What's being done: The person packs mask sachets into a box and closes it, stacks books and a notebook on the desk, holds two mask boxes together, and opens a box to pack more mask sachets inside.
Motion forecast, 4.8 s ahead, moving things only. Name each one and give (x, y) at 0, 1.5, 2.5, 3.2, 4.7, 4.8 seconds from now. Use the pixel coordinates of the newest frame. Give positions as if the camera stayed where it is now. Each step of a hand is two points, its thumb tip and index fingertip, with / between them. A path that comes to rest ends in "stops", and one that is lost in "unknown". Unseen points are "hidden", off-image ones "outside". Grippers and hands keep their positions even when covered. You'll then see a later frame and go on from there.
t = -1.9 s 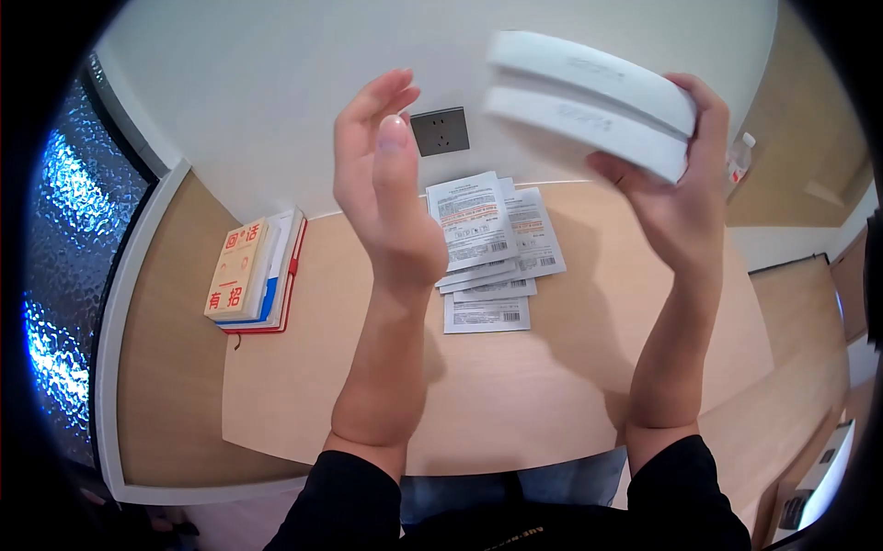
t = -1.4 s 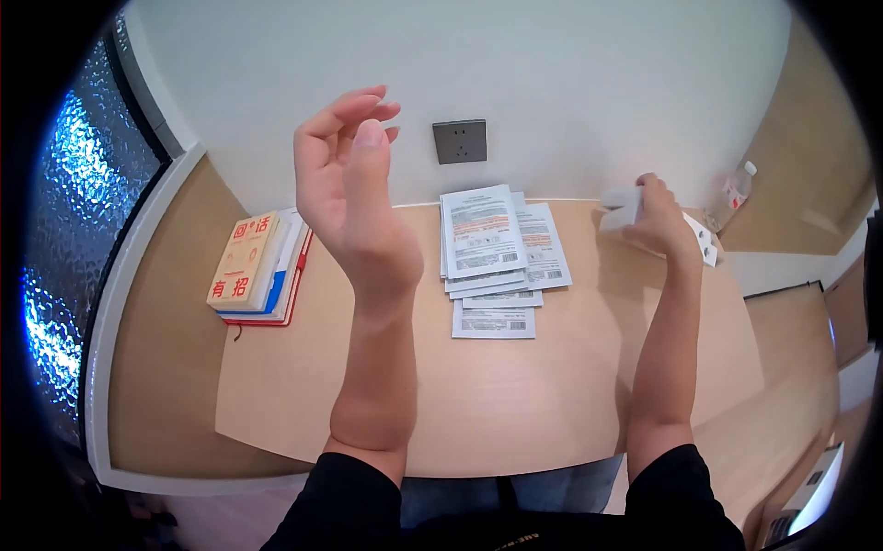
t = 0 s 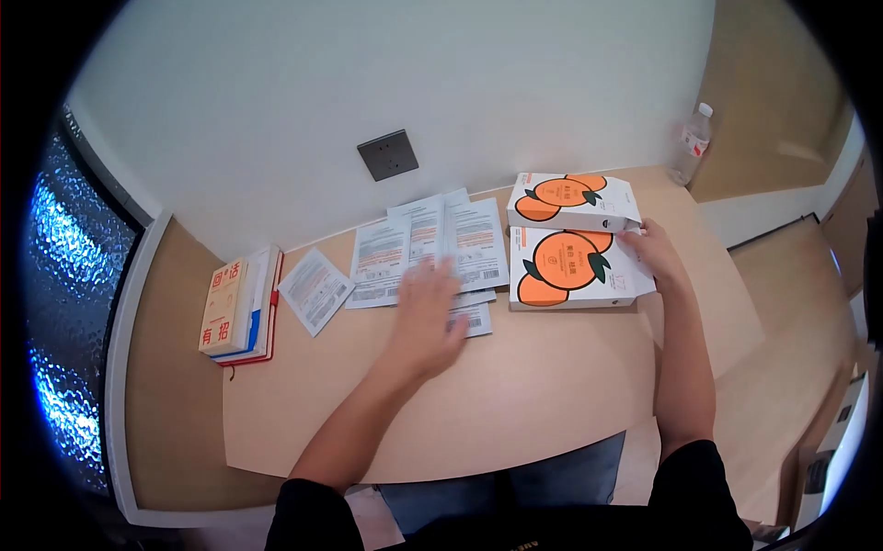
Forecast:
white mask box with orange print: (577, 267) (361, 322) (325, 322) (326, 320) (319, 353) (317, 355)
bunch of silver mask sachets: (410, 251) (306, 272) stops
left hand: (470, 320)/(453, 280) (359, 364)/(336, 309) (300, 351)/(284, 339) (303, 324)/(296, 311) (283, 369)/(271, 347) (283, 370)/(272, 350)
right hand: (621, 230)/(626, 228) (394, 314)/(382, 299) (348, 297)/(372, 258) (352, 287)/(372, 293) (480, 245)/(498, 223) (453, 237)/(473, 215)

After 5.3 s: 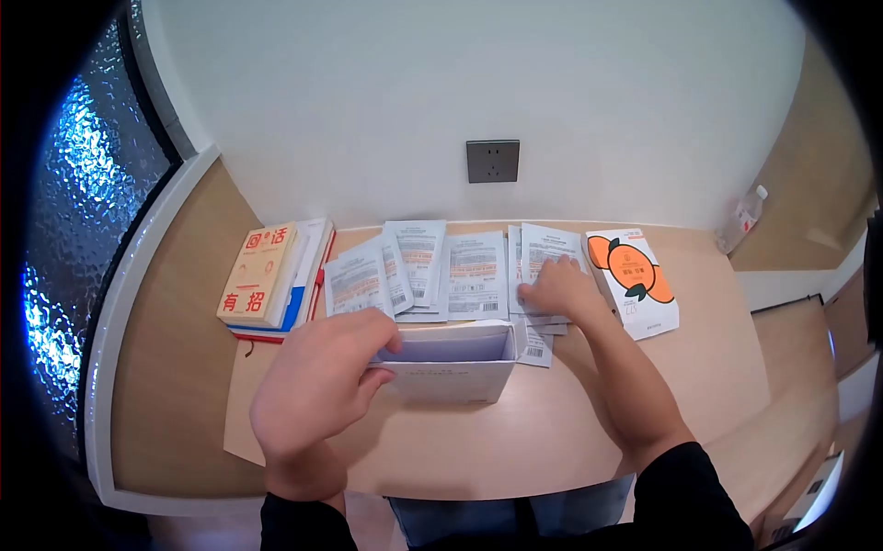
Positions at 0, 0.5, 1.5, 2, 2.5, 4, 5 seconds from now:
white mask box with orange print: (448, 362) (485, 353) (489, 371) (486, 372) (482, 370) (489, 368) (491, 373)
silver mask sachet with orange print: (550, 259) (548, 263) (545, 264) (555, 233) (537, 236) hidden hidden
silver mask sachet with orange print: hidden hidden hidden (550, 279) (550, 279) (550, 279) (560, 239)
left hand: (385, 373)/(386, 350) (428, 367)/(428, 334) (423, 389)/(427, 364) (420, 390)/(418, 366) (420, 373)/(413, 306) (435, 385)/(391, 338) (434, 396)/(407, 350)
right hand: (517, 292)/(550, 283) (519, 293)/(542, 284) (542, 281)/(547, 286) (586, 243)/(585, 238) (642, 268)/(636, 206) (569, 351)/(577, 329) (586, 243)/(586, 238)

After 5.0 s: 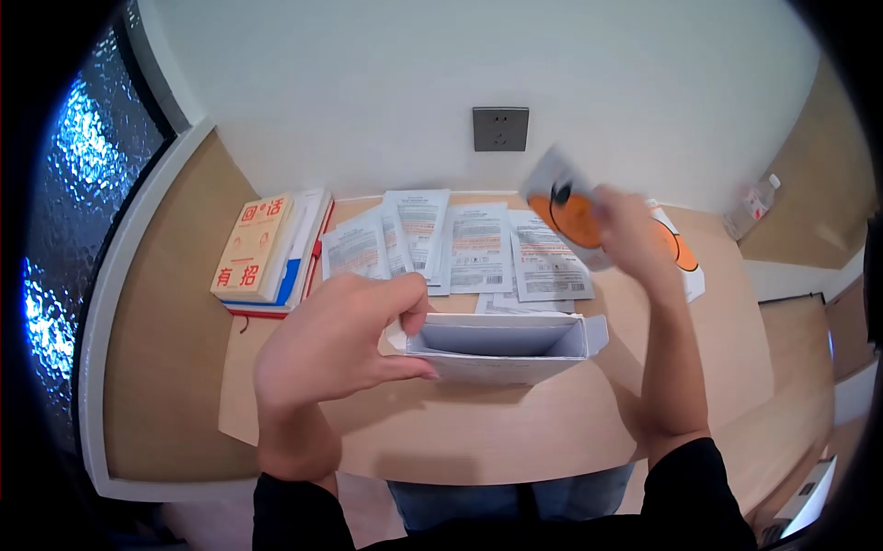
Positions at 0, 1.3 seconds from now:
silver mask sachet with orange print: (570, 209) (492, 237)
right hand: (598, 215)/(597, 209) (610, 291)/(607, 231)

